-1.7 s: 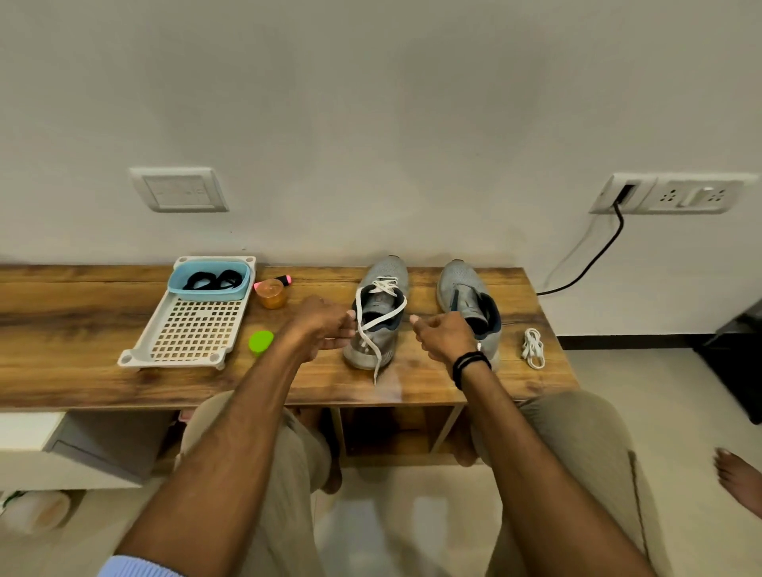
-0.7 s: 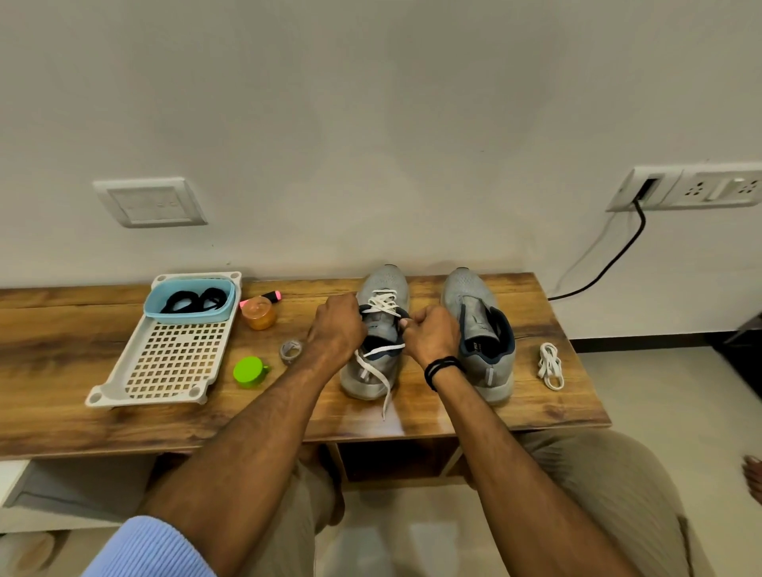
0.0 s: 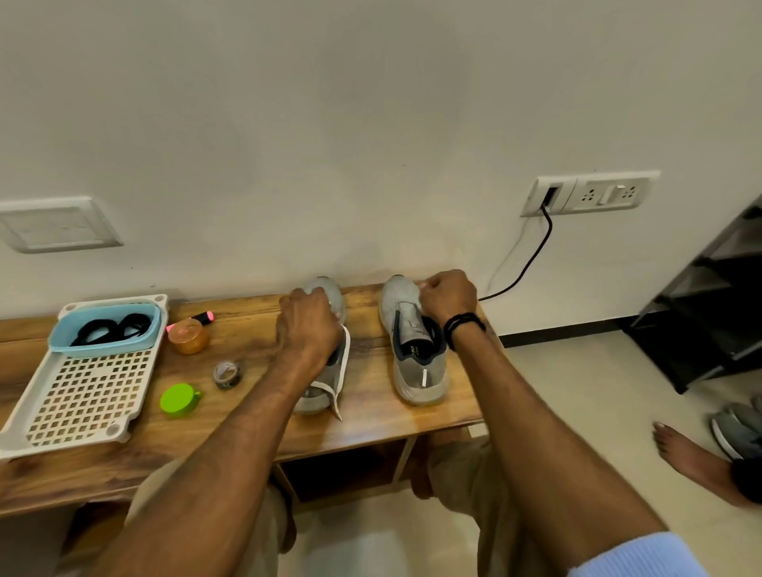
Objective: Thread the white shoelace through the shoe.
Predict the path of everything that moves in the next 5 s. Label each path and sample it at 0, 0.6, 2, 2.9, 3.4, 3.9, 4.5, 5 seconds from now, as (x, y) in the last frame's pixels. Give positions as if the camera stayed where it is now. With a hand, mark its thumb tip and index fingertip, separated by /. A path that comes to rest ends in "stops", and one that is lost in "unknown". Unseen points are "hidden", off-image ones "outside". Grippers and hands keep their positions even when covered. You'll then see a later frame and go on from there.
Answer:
grey sneaker with full white lacing: (319, 347) (320, 332) stops
white shoelace: (475, 323) (471, 288) (405, 312) (370, 310) (376, 299) (362, 331) (406, 297) (423, 302)
left hand: (331, 317)/(315, 306) (402, 297)/(397, 299) (380, 248)/(395, 266) (373, 264)/(384, 260) (380, 260)/(382, 286) (373, 258)/(379, 280) (373, 263)/(377, 283) (375, 267)/(377, 288)
right hand: (429, 291)/(423, 295) (465, 294)/(473, 293) (407, 266)/(407, 260) (387, 266)/(383, 273) (372, 275)/(371, 280) (381, 269)/(379, 271) (423, 268)/(422, 275) (436, 262)/(439, 243)

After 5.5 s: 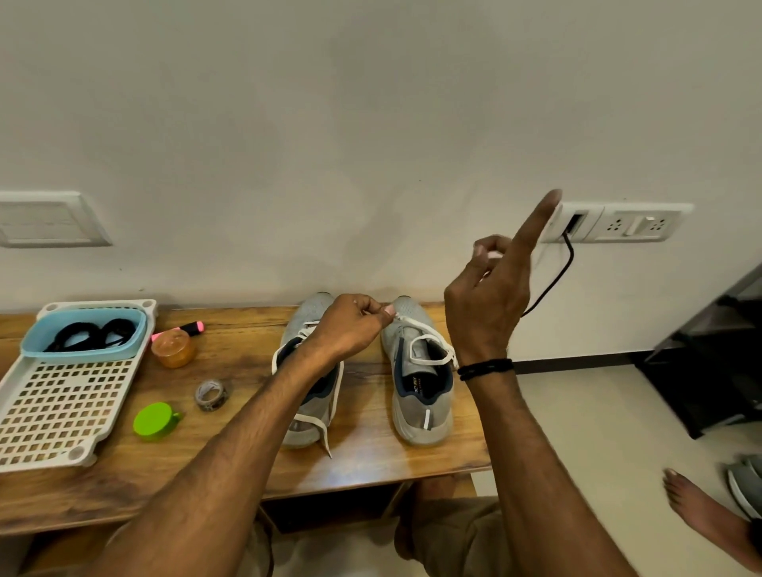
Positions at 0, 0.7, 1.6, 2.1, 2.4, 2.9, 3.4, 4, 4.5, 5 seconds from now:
grey sneaker with empty eyelets: (418, 372) (418, 372) (418, 372) (421, 372) (419, 373) (405, 389) (402, 387) stops
white shoelace: (433, 337) (419, 332) (412, 344) (424, 340) (434, 339) (418, 369) (417, 374) (412, 374) stops
left hand: (394, 305)/(390, 320) (378, 298)/(381, 306) (389, 297)/(385, 301) (418, 329)/(398, 331) (404, 357)/(389, 352) (391, 349)/(380, 350) (373, 348)/(379, 350) (384, 352)/(381, 350) (383, 355)/(375, 345) (381, 343)/(375, 346)
right hand: (486, 253)/(561, 212) (424, 297)/(423, 301) (390, 301)/(390, 298) (422, 301)/(422, 303) (487, 262)/(485, 265) (404, 312)/(407, 316) (400, 338)/(394, 338) (403, 330)/(399, 334) (396, 335)/(389, 334) (398, 337)/(387, 332)

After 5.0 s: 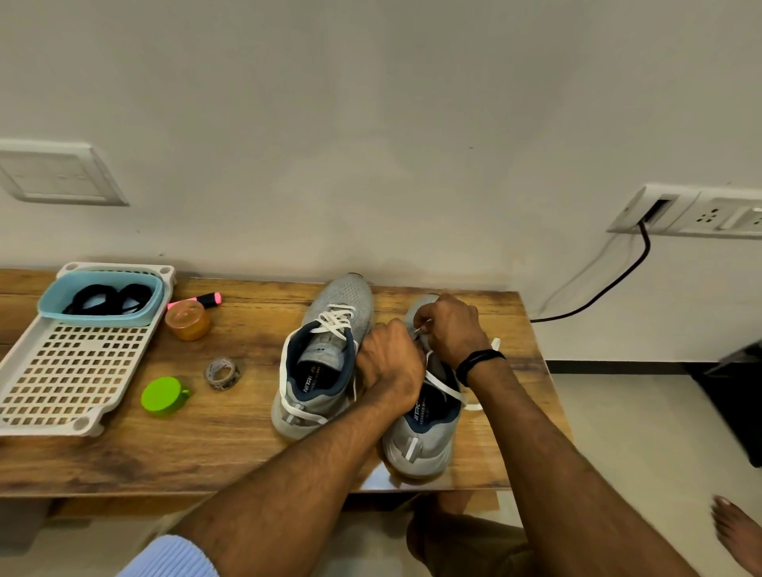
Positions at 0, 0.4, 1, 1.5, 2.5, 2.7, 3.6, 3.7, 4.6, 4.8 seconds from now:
left hand: (408, 335)/(401, 337) (404, 336)/(400, 336) (423, 345)/(421, 326) (408, 347)/(403, 335) (406, 343)/(401, 333) (411, 344)/(404, 333) (414, 339)/(409, 333) (411, 340)/(409, 335) (418, 342)/(420, 327) (415, 342)/(409, 331)
right hand: (428, 329)/(416, 322) (432, 327)/(420, 322) (427, 323)/(418, 324) (443, 326)/(427, 326) (419, 325)/(409, 326) (419, 318)/(416, 320) (434, 326)/(423, 325) (439, 326)/(423, 326) (421, 316)/(418, 312) (421, 318)/(421, 311)

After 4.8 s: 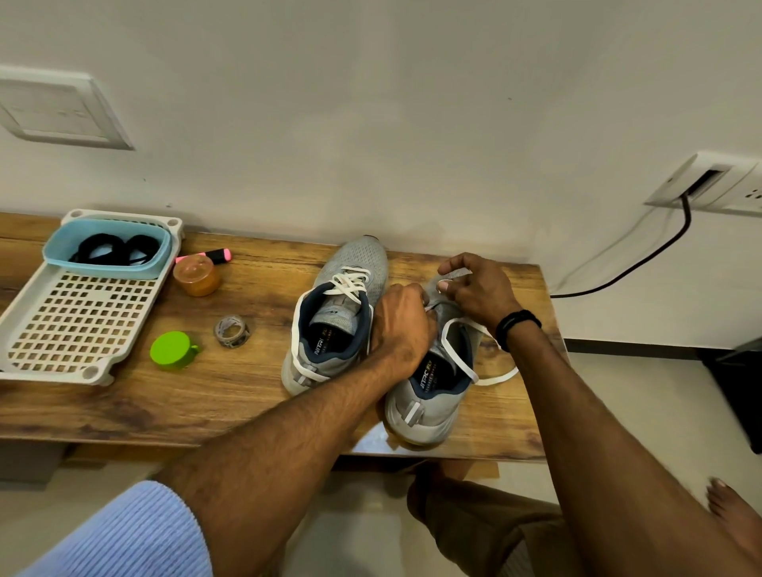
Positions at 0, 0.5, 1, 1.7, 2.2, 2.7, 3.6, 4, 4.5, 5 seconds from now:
grey sneaker with empty eyelets: (431, 359) (432, 358) (431, 359) (430, 359) (430, 359) (430, 361) (433, 361) (439, 357) (441, 355) (448, 352)
white shoelace: (457, 350) (455, 350) (455, 351) (455, 348) (454, 349) (455, 350) (459, 350) (457, 355) (460, 347) (441, 305)
left hand: (431, 310)/(424, 298) (428, 314)/(417, 305) (421, 313)/(419, 304) (425, 314)/(420, 303) (422, 313)/(419, 304) (426, 308)/(420, 306) (427, 304)/(429, 307) (427, 305)/(432, 316) (424, 292)/(422, 314) (424, 292)/(423, 306)
right hand: (438, 286)/(438, 278) (448, 292)/(442, 296) (450, 290)/(439, 295) (437, 292)/(436, 289) (443, 296)/(434, 294) (442, 301)/(431, 300) (446, 302)/(447, 291) (445, 302)/(450, 308) (437, 310)/(448, 307) (429, 303)/(447, 304)

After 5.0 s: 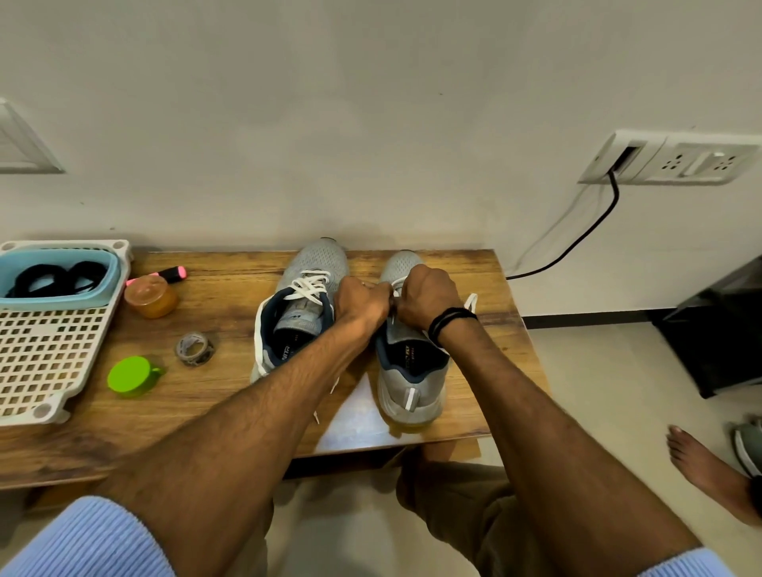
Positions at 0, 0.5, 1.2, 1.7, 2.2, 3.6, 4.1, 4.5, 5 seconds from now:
grey sneaker with empty eyelets: (411, 340) (413, 338) (413, 331) (410, 320) (414, 325) stops
white shoelace: (402, 297) (428, 343) (389, 341) (389, 364) (390, 347) (395, 333) (389, 304) (394, 320) (391, 320)
left hand: (384, 286)/(384, 300) (385, 284)/(382, 295) (384, 282)/(379, 292) (378, 280)/(378, 293) (383, 282)/(382, 298) (418, 242)/(421, 226) (327, 184)/(331, 187) (384, 232)/(370, 216) (418, 303)/(407, 300)
right hand: (391, 296)/(408, 296) (388, 337)/(392, 335) (387, 292)/(402, 293) (399, 397)/(395, 399) (406, 284)/(412, 264) (421, 227)/(422, 250) (458, 246)/(467, 265) (433, 237)/(431, 244) (432, 272)/(437, 269)

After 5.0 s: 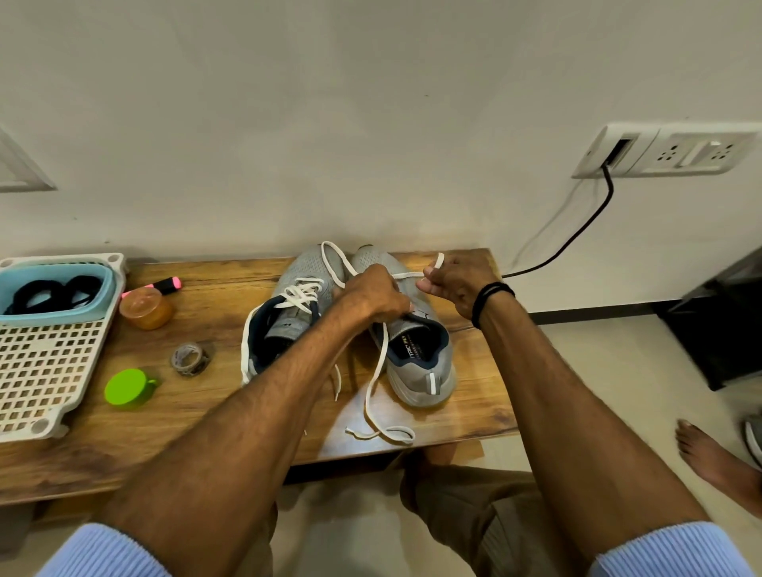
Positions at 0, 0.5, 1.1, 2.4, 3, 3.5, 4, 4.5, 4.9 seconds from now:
grey sneaker with empty eyelets: (407, 328) (391, 348) stops
white shoelace: (385, 324) (419, 290) (428, 294) (425, 293) (426, 290) (409, 291) (417, 289) stops
left hand: (410, 307)/(400, 303) (396, 315)/(415, 308) (416, 327)/(412, 318) (412, 325)/(405, 301) (413, 318)/(402, 300) (399, 299)/(389, 298) (401, 307)/(401, 300) stops
right hand: (424, 274)/(429, 271) (419, 294)/(428, 294) (427, 313)/(435, 312) (434, 297)/(434, 309) (433, 298)/(429, 310) (418, 297)/(422, 304) (424, 296)/(425, 305) (429, 304)/(424, 312) (406, 307)/(419, 316)

